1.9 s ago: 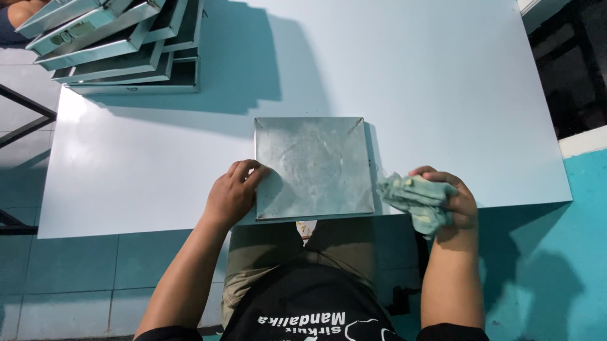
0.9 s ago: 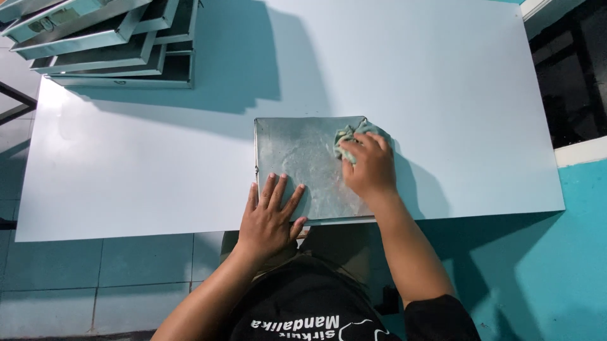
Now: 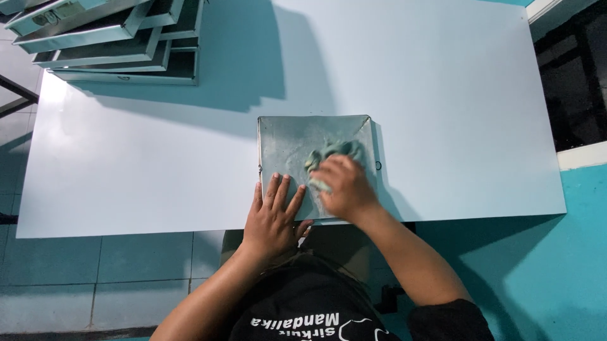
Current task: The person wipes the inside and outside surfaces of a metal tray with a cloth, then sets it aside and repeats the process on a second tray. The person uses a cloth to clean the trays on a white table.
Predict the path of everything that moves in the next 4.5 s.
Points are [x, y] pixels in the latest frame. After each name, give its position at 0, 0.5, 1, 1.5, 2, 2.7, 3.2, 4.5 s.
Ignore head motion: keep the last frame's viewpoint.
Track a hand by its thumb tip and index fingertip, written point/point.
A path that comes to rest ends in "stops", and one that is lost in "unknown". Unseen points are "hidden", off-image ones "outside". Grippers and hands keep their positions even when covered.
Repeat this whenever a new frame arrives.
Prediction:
green cloth: [331, 160] [362, 125] [373, 128] [371, 132] [339, 150] [360, 135] [344, 146] [280, 116]
right hand: [324, 189]/[314, 175] [351, 145]/[346, 129] [365, 146]/[363, 131] [366, 143]/[366, 136] [333, 176]/[323, 164] [354, 156]/[348, 144] [342, 167]/[332, 158] [272, 148]/[264, 139]

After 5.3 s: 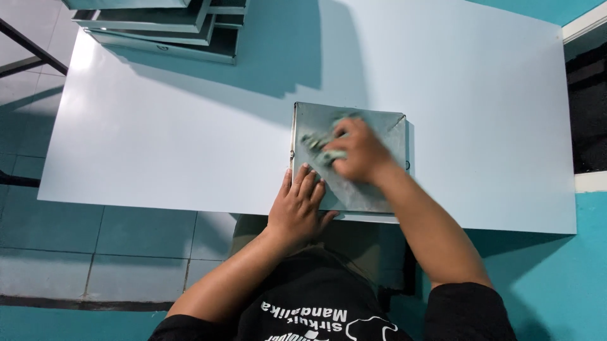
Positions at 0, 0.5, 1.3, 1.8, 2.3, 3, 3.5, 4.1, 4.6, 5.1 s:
square metal tray: [349, 158] [352, 161] [356, 165] [356, 165] [357, 165] [357, 160] [360, 166] [407, 152] [366, 169] [342, 163]
green cloth: [330, 142] [345, 161] [361, 157] [312, 182] [386, 195] [365, 134] [399, 147] [461, 177] [429, 215] [417, 164]
left hand: [336, 215]/[327, 183] [336, 215]/[316, 188] [294, 150]/[280, 156] [303, 148]/[286, 151] [304, 148]/[286, 152] [304, 149]/[286, 153] [305, 151]/[290, 136] [311, 150]/[303, 116] [286, 171]/[293, 175] [262, 173]/[277, 169]
right hand: [340, 158]/[329, 150] [353, 182]/[345, 173] [362, 181]/[354, 173] [309, 218]/[299, 210] [388, 214]/[382, 211] [363, 146]/[361, 134] [403, 147]/[406, 132] [462, 182]/[480, 140] [432, 220]/[434, 191] [419, 174]/[429, 150]

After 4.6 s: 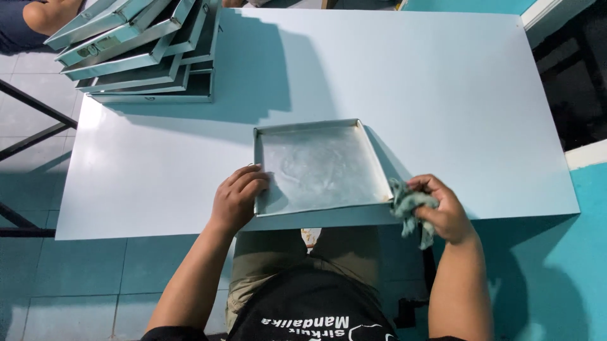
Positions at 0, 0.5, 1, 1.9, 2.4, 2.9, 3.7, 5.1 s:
square metal tray: [321, 168] [307, 168] [305, 169] [480, 120] [489, 165] [498, 162] [520, 168] [520, 168]
green cloth: [412, 208] [391, 161] [394, 171] [394, 171] [394, 171] [394, 171] [394, 171] [378, 156]
square metal tray: [83, 21] [83, 21] [83, 21] [83, 21] [83, 21] [83, 21] [83, 21] outside
left hand: [263, 183]/[268, 185] [247, 189]/[258, 183] [233, 186]/[241, 178] [234, 187]/[242, 173] [236, 187]/[242, 172] [238, 185]/[243, 172] [243, 185]/[243, 172] [169, 8]/[161, 14]
right hand: [412, 213]/[409, 184] [392, 170]/[397, 146] [312, 227]/[304, 217] [484, 174]/[471, 176] [497, 212]/[487, 209] [450, 187]/[453, 182] [414, 170]/[426, 151] [372, 168]/[376, 160]

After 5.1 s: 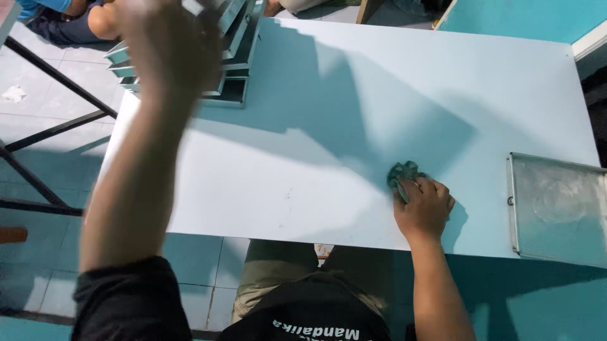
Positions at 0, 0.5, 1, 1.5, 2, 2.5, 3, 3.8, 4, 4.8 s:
green cloth: [406, 178] [407, 177] [412, 177] [413, 176] [456, 197] [389, 210] [369, 209] [394, 196] [404, 164] [403, 161]
square metal tray: [194, 11] [325, 147] [325, 165] [325, 166] [339, 183] [339, 185] [339, 186] [335, 184] stops
left hand: [225, 23]/[217, 28] [327, 214]/[324, 220] [346, 247]/[349, 218] [292, 208]/[293, 201] [342, 236]/[347, 227] [290, 201]/[280, 185] [274, 191]/[275, 168] stops
right hand: [399, 190]/[403, 182] [403, 194]/[405, 189] [399, 192]/[402, 183] [402, 189]/[403, 182] [463, 198]/[471, 191] [371, 224]/[363, 211] [349, 227]/[342, 214] [369, 201]/[368, 197] [377, 166]/[380, 167] [376, 166]/[378, 167]

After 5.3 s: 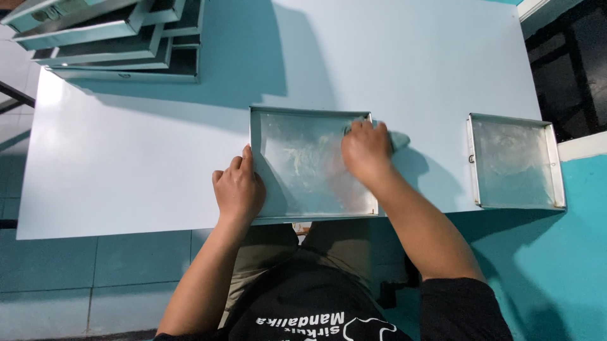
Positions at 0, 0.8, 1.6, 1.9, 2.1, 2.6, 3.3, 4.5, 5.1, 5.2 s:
green cloth: [378, 136] [374, 130] [377, 131] [384, 179] [391, 142] [379, 183] [376, 186] [370, 142] [368, 137] [360, 141]
right hand: [353, 143]/[353, 145] [352, 137]/[352, 141] [350, 137]/[352, 139] [352, 180]/[357, 183] [355, 141]/[357, 149] [347, 187]/[349, 188] [338, 201]/[348, 196] [342, 151]/[342, 151] [342, 144]/[341, 147] [339, 149]/[338, 152]

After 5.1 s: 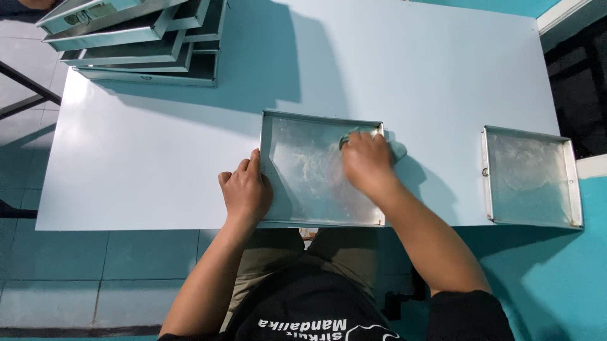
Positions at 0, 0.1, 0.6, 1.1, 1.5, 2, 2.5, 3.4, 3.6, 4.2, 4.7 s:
green cloth: [378, 146] [370, 149] [334, 144] [393, 139] [333, 126] [298, 122] [301, 120] [328, 125] [380, 133] [309, 143] [375, 143]
right hand: [352, 151]/[351, 155] [348, 157]/[347, 160] [317, 153]/[317, 155] [369, 148]/[371, 152] [303, 136]/[305, 139] [274, 137]/[276, 140] [271, 128]/[279, 134] [302, 130]/[303, 137] [346, 133]/[348, 138] [289, 154]/[293, 160] [345, 158]/[350, 163]

